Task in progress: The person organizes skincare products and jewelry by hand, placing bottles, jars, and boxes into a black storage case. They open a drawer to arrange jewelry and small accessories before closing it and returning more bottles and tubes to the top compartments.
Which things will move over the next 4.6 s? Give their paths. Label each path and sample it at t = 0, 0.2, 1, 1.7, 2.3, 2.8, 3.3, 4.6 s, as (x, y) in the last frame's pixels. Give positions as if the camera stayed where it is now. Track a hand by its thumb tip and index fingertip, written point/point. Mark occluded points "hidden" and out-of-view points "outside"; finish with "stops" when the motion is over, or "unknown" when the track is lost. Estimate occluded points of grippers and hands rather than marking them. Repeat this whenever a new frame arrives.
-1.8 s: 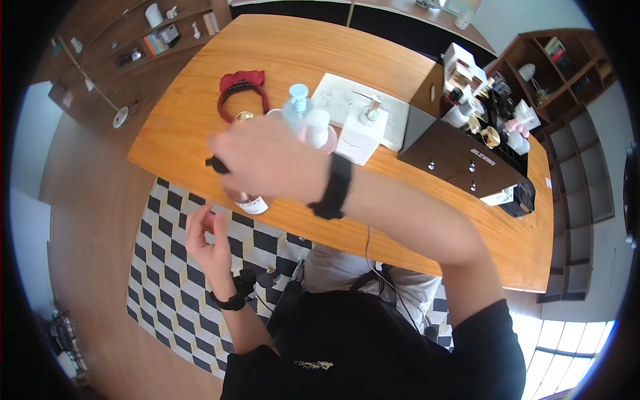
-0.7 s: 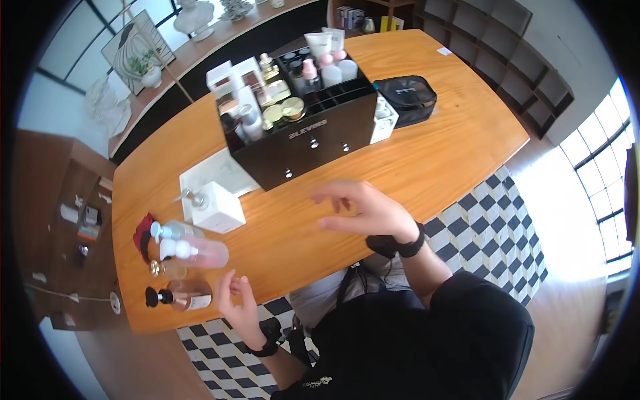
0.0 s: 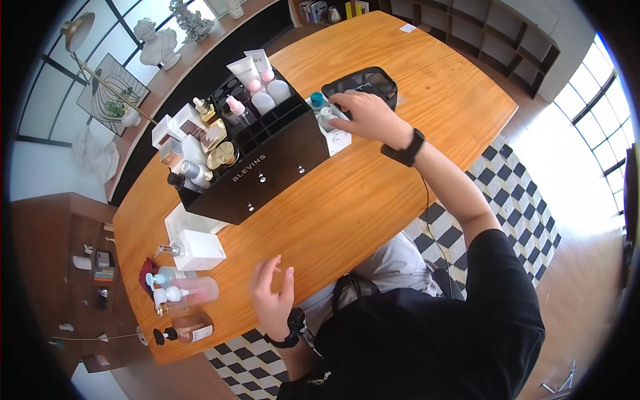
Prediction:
small white bottle: (328, 117) (326, 117) (379, 124) (372, 129) stops
green bottle with teal cap: (316, 102) (316, 102) (316, 102) (312, 101) (335, 90) (360, 137) stops
small black drawer: (249, 205) (249, 205) (249, 205) (249, 205) (249, 205) (249, 205) (249, 205) (266, 250)
left hand: (289, 270)/(279, 259) (292, 273)/(282, 262) (295, 267)/(286, 257) (290, 273)/(281, 264) (285, 274)/(278, 265) (286, 273)/(277, 264) (261, 256)/(249, 242) (295, 270)/(278, 252)
right hand: (332, 122)/(333, 105) (323, 116)/(326, 106) (376, 114)/(378, 107) (317, 103)/(316, 96) (338, 76)/(336, 65) (364, 132)/(358, 121) (325, 190)/(323, 168) (287, 234)/(276, 221)

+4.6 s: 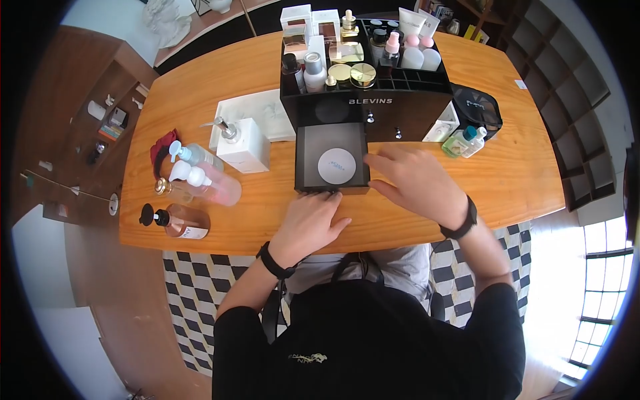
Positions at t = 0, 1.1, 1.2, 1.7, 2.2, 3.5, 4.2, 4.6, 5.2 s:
small black drawer: (331, 186) (329, 185) (329, 185) (330, 176) (331, 167) (333, 135) stops
round white jar: (337, 166) (253, 224) (261, 229) (270, 221) stops
small black drawer: (398, 131) (398, 131) (398, 131) (398, 131) (398, 131) (406, 185) stops
sheer yellow ribbon: hidden hidden hidden hidden hidden (402, 136) (380, 152) (398, 137) (498, 135)
left hand: (345, 221)/(337, 195) (330, 264)/(327, 237) (331, 268)/(329, 241) (328, 263)/(326, 233) (346, 203)/(332, 165) (366, 209)/(360, 177) (353, 232)/(348, 200) (347, 231)/(343, 199) (358, 234)/(357, 203)
right hand: (375, 182)/(373, 164) (271, 230)/(243, 212) (277, 235)/(254, 221) (295, 232)/(273, 209) (400, 162)/(402, 142) (404, 214)/(409, 195) (393, 161)/(395, 156) (415, 152)/(411, 131) (542, 151)/(544, 94)

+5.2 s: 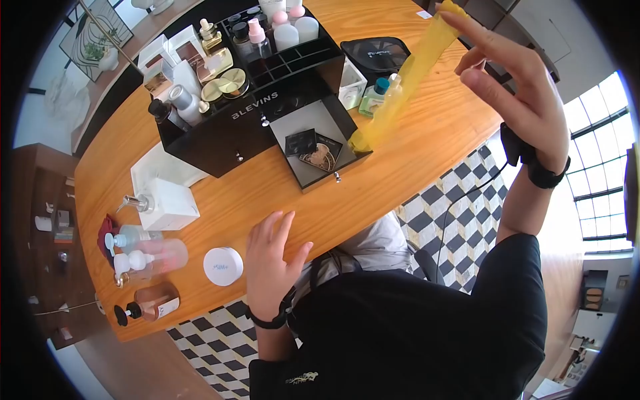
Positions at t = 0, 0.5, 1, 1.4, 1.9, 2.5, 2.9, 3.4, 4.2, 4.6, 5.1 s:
small black drawer: (336, 172) (336, 172) (336, 172) (336, 172) (336, 172) (336, 172) (336, 172) (336, 172) (336, 172) (328, 158) (303, 118)
sheer yellow ribbon: (408, 80) (408, 108) (387, 148) (392, 164) stops
small black jewelry packet: (300, 142) (300, 142) (300, 142) (295, 146) (300, 144) (380, 143) hidden hidden hidden (368, 144) hidden
black card with gold jewelry: (321, 154) (321, 154) (321, 154) (321, 154) (321, 154) (321, 154) (321, 154) (314, 158) (380, 147) (385, 148) (380, 153)
left hand: (306, 244)/(290, 214) (309, 246)/(292, 216) (310, 251)/(294, 220) (309, 255)/(291, 225) (311, 259)/(295, 228) (309, 245)/(297, 220) (308, 251)/(295, 227) (296, 256)/(281, 232) (327, 236)/(315, 197) (329, 209)/(316, 165) (313, 160)/(289, 121)
right hand: (473, 78)/(452, 9) (440, 104)/(420, 67) (372, 134)/(363, 121) (317, 152)/(318, 136) (321, 151)/(322, 135) (391, 153)/(392, 135) (325, 160)/(325, 138) (322, 161)/(313, 145) (389, 161)/(377, 137) (391, 158)/(385, 124) (373, 174)/(365, 135)

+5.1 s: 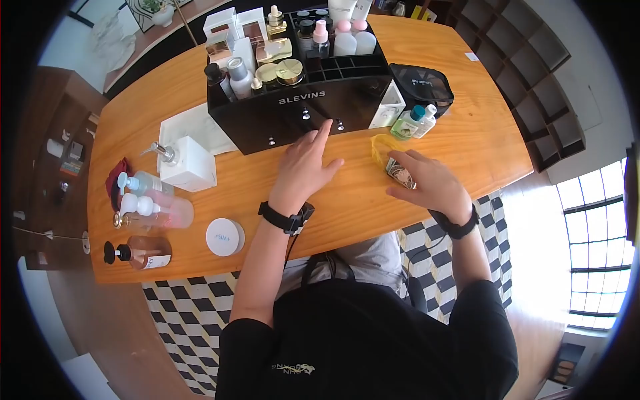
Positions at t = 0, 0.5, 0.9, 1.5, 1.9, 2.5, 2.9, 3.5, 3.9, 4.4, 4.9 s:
round white jar: (225, 237) (225, 237) (228, 233) (274, 173) (271, 186) stops
wide black jewelry drawer: (305, 115) (305, 115) (305, 114) (306, 116) (310, 139) (321, 165) stops
thin pale hair pin: hidden hidden hidden hidden (256, 136) (256, 136) (276, 161) (223, 211) (250, 210) (257, 205) (249, 205)
small silver ring: hidden hidden hidden hidden hidden hidden hidden hidden (259, 154) (266, 184) (271, 205)
left hand: (339, 163)/(327, 122) (243, 246)/(220, 218) (239, 248)/(221, 219) (278, 190)/(270, 155) (262, 200)/(249, 173) (265, 168)/(263, 159) (268, 166)/(262, 164) (221, 211)/(217, 209) (247, 210)/(243, 209) (256, 208)/(254, 203) (228, 168)/(221, 161)
right hand: (391, 189)/(392, 153) (299, 157)/(301, 120) (294, 140)/(301, 118) (294, 136)/(301, 118) (302, 166)/(309, 151) (311, 199)/(316, 178) (310, 199)/(315, 176) (260, 158)/(271, 150) (270, 157)/(276, 157) (281, 212)/(285, 210) (275, 204)/(280, 202)

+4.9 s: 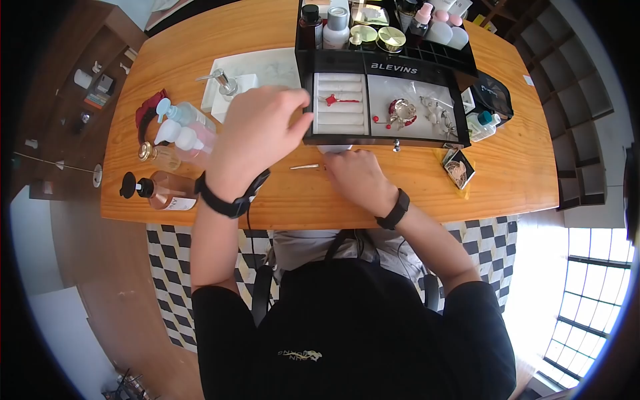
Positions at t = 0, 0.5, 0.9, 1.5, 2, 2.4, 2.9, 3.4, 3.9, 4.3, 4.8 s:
red hair clip: (340, 100) (342, 100) (343, 101) (351, 155) (322, 172) stops
red and gold hair ornament: (401, 113) (401, 113) (401, 113) (401, 113) (401, 113) (403, 112) (420, 105) (452, 189) (431, 164) stops
left hand: (303, 116)/(297, 106) (325, 104)/(322, 97) (326, 104)/(324, 100) (340, 153)/(340, 151) (312, 174)/(310, 172) (321, 201)/(319, 192) (335, 214)/(332, 205) (335, 220)/(332, 210) (336, 222)/(331, 213) (337, 222)/(334, 211) (335, 225)/(330, 215)
right hand: (330, 168)/(335, 167) (345, 196)/(350, 182) (347, 204)/(352, 187) (348, 209)/(354, 196) (355, 218)/(356, 200) (401, 114)/(411, 99) (420, 120)/(423, 92) (451, 199)/(454, 174) (430, 172)/(435, 158) (449, 158)/(450, 139) (441, 126)/(443, 111)

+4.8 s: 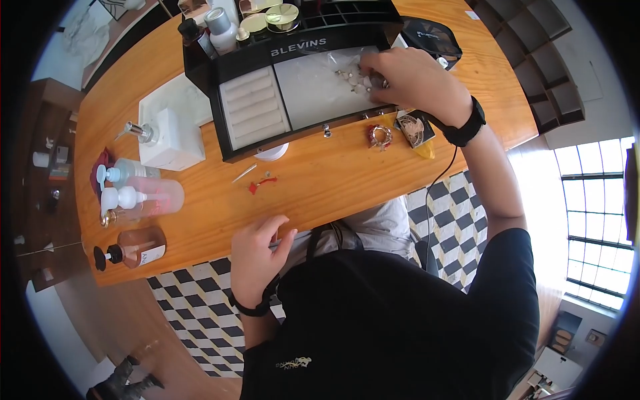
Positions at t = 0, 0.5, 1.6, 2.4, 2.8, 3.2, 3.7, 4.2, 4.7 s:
wide black jewelry drawer: (323, 126) (323, 126) (323, 126) (311, 95) (302, 66) stops
silver flower hair ornament: (362, 80) (387, 93) (337, 136) (329, 135) stops
left hand: (293, 231)/(285, 222) (292, 230)/(285, 220) (292, 232)/(284, 220) (256, 169)/(243, 119) (248, 153)/(237, 108) (252, 178)/(242, 172) (243, 158)/(233, 149) (181, 19)/(169, 2) (197, 22)/(190, 9)
right hand: (377, 90)/(374, 72) (402, 108)/(395, 83) (354, 164)/(349, 140) (375, 120)/(377, 88) (358, 101)/(361, 60) (312, 177)/(311, 155) (318, 153)/(314, 123) (261, 5)/outside (256, 27)/(267, 6)

